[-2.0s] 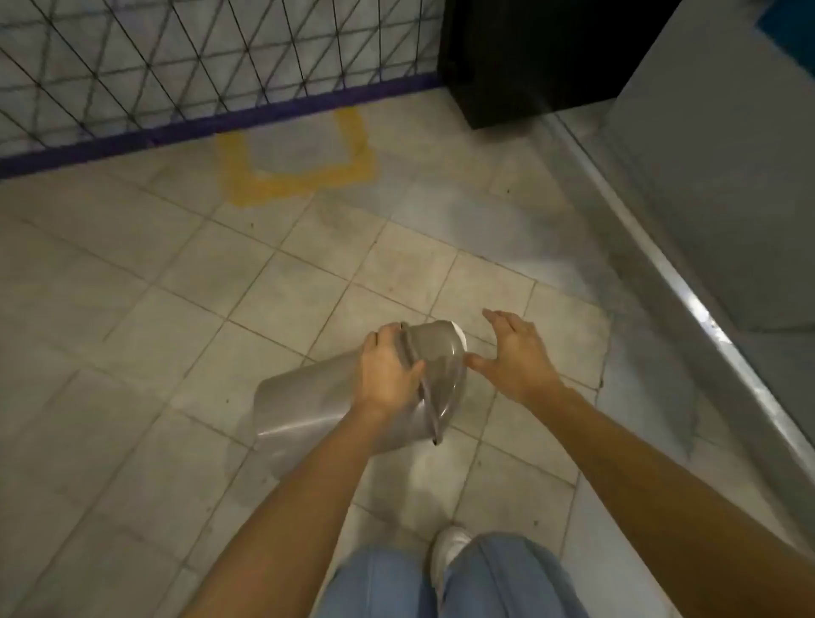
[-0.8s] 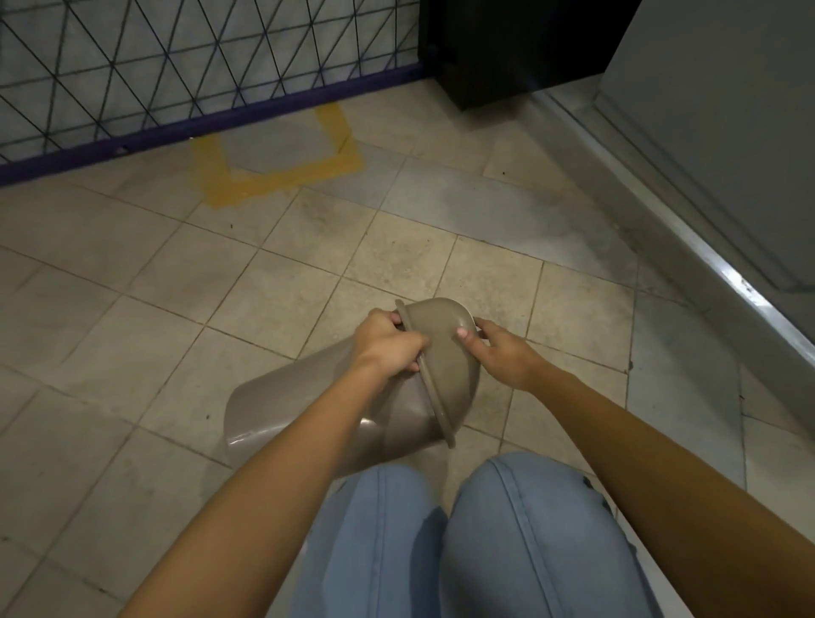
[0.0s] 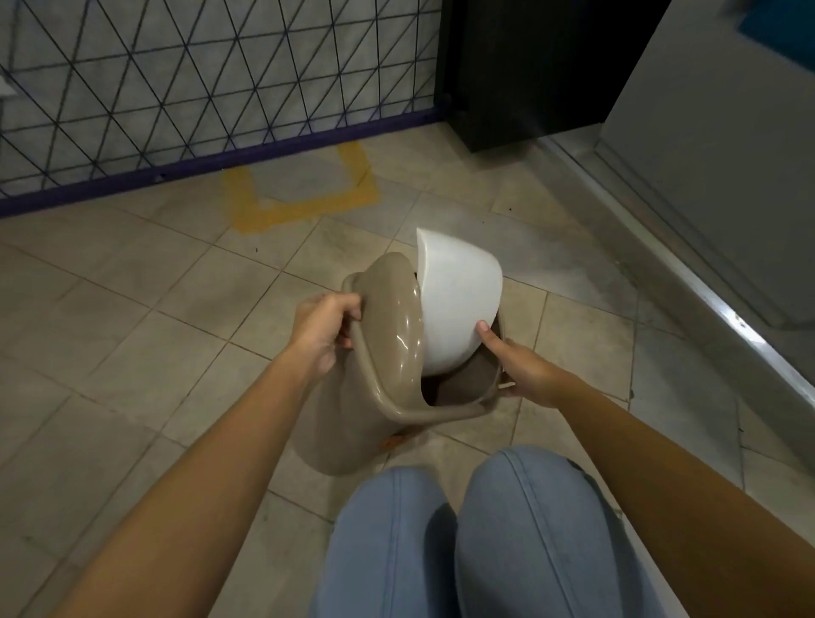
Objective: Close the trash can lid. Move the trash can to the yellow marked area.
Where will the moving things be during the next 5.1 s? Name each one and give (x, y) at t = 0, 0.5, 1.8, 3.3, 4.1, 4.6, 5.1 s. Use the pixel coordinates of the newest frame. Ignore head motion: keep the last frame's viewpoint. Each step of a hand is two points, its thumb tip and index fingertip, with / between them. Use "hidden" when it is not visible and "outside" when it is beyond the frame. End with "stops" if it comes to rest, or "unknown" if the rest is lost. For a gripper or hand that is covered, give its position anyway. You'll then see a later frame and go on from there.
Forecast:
beige trash can with white swing lid: (401, 357) (415, 344) (414, 346) (364, 250) (327, 202) (322, 184) (314, 161)
left hand: (356, 319)/(353, 312) (337, 332)/(331, 321) (380, 429)/(338, 326) (334, 312)/(301, 259) (301, 252)/(273, 213) (307, 227)/(265, 186) (301, 202)/(261, 164)
right hand: (478, 320)/(482, 341) (465, 348)/(473, 338) (467, 410)/(469, 302) (414, 289)/(417, 217) (373, 236)/(376, 182) (360, 223)/(369, 174) (350, 190)/(362, 148)

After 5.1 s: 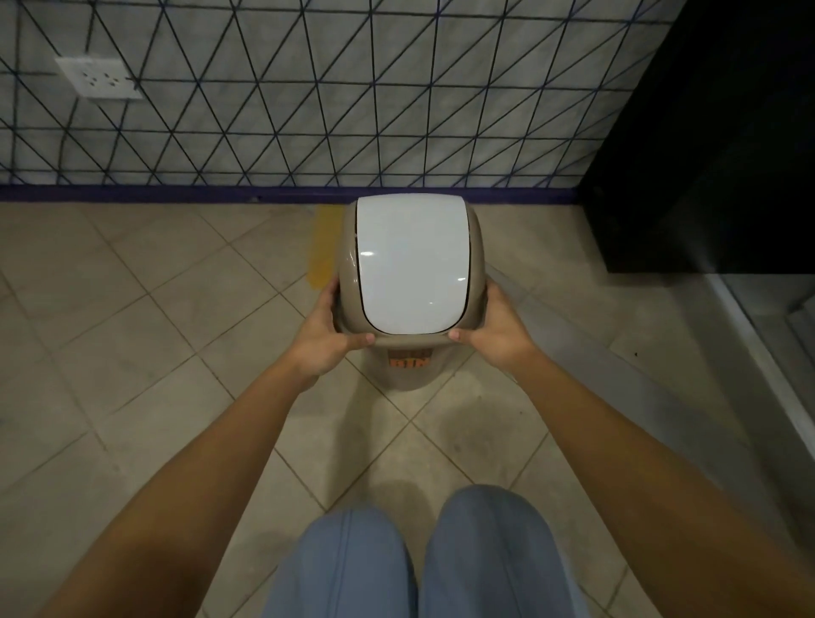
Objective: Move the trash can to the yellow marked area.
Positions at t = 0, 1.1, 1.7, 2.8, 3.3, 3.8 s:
beige trash can with white swing lid: (410, 283) (385, 222) (385, 204) (392, 186) (395, 167) (395, 152)
left hand: (377, 340)/(345, 271) (353, 272)/(318, 226) (354, 255)/(320, 199) (363, 226)/(337, 175) (372, 201)/(344, 146) (371, 188)/(339, 124)
right hand: (444, 332)/(475, 273) (418, 269)/(439, 220) (414, 257)/(428, 192) (422, 229)/(444, 179) (426, 204)/(456, 145) (421, 188)/(452, 131)

